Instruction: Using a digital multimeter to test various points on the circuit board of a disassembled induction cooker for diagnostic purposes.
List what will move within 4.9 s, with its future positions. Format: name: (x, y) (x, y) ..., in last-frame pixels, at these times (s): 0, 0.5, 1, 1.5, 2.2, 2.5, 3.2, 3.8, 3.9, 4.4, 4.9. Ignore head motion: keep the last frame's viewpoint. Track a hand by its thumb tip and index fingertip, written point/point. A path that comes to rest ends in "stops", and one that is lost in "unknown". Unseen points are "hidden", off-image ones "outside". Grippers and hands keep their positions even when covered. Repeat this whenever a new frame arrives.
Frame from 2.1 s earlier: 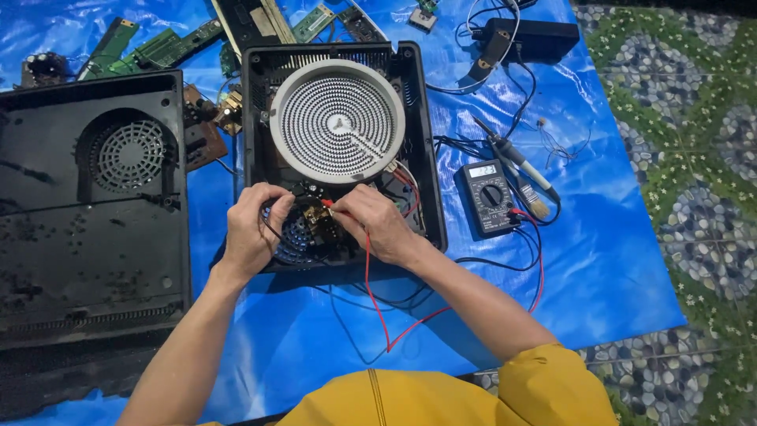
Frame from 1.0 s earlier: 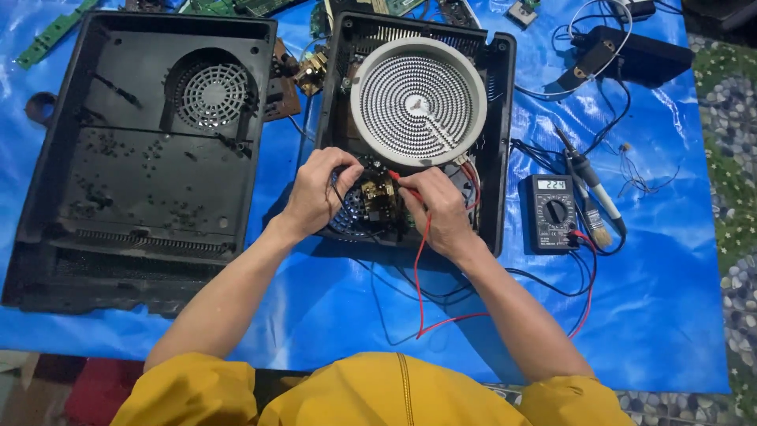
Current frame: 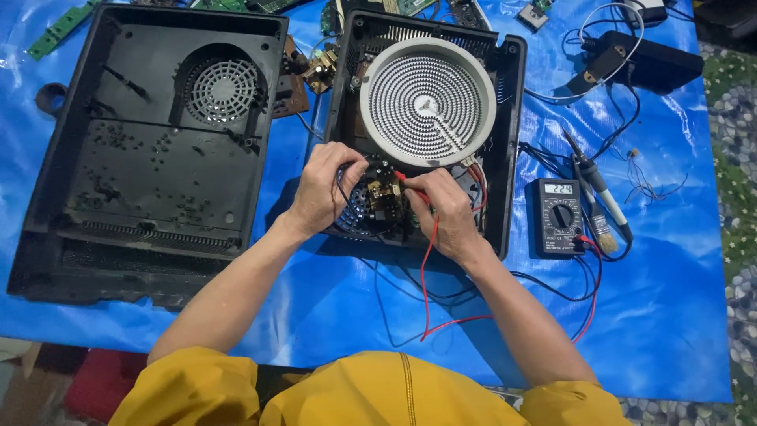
black multimeter probe: (344, 167) (362, 180) (361, 179) (365, 181) (360, 181) (359, 180) (353, 176) stops
left hand: (367, 162)/(364, 168) (382, 171)/(371, 176) (381, 170)/(369, 175) (385, 174)/(371, 179) (382, 176)/(371, 180) (381, 174)/(371, 180) (375, 170)/(368, 174) stops

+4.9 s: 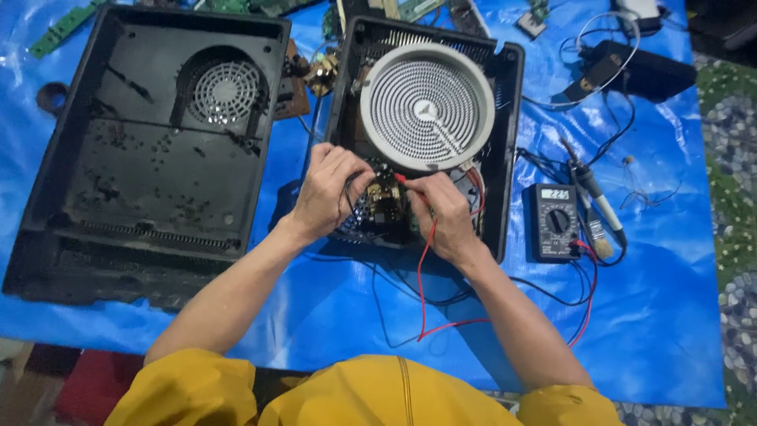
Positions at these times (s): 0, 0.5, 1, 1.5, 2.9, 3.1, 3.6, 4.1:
black multimeter probe: (354, 178) (355, 177) (355, 176) (354, 176) (345, 175) (336, 192) (350, 202) (352, 203)
left hand: (376, 173)/(370, 176) (377, 174)/(372, 175) (377, 173)/(372, 174) (376, 173)/(371, 174) (367, 170)/(362, 172) (360, 184)/(355, 189) (370, 200)/(366, 195) (370, 203)/(370, 199)
right hand: (408, 189)/(404, 183) (409, 188)/(405, 182) (406, 192)/(403, 183) (406, 191)/(404, 184) (405, 192)/(405, 186) (407, 194)/(405, 191) (404, 197)/(404, 199) (403, 199)/(404, 201)

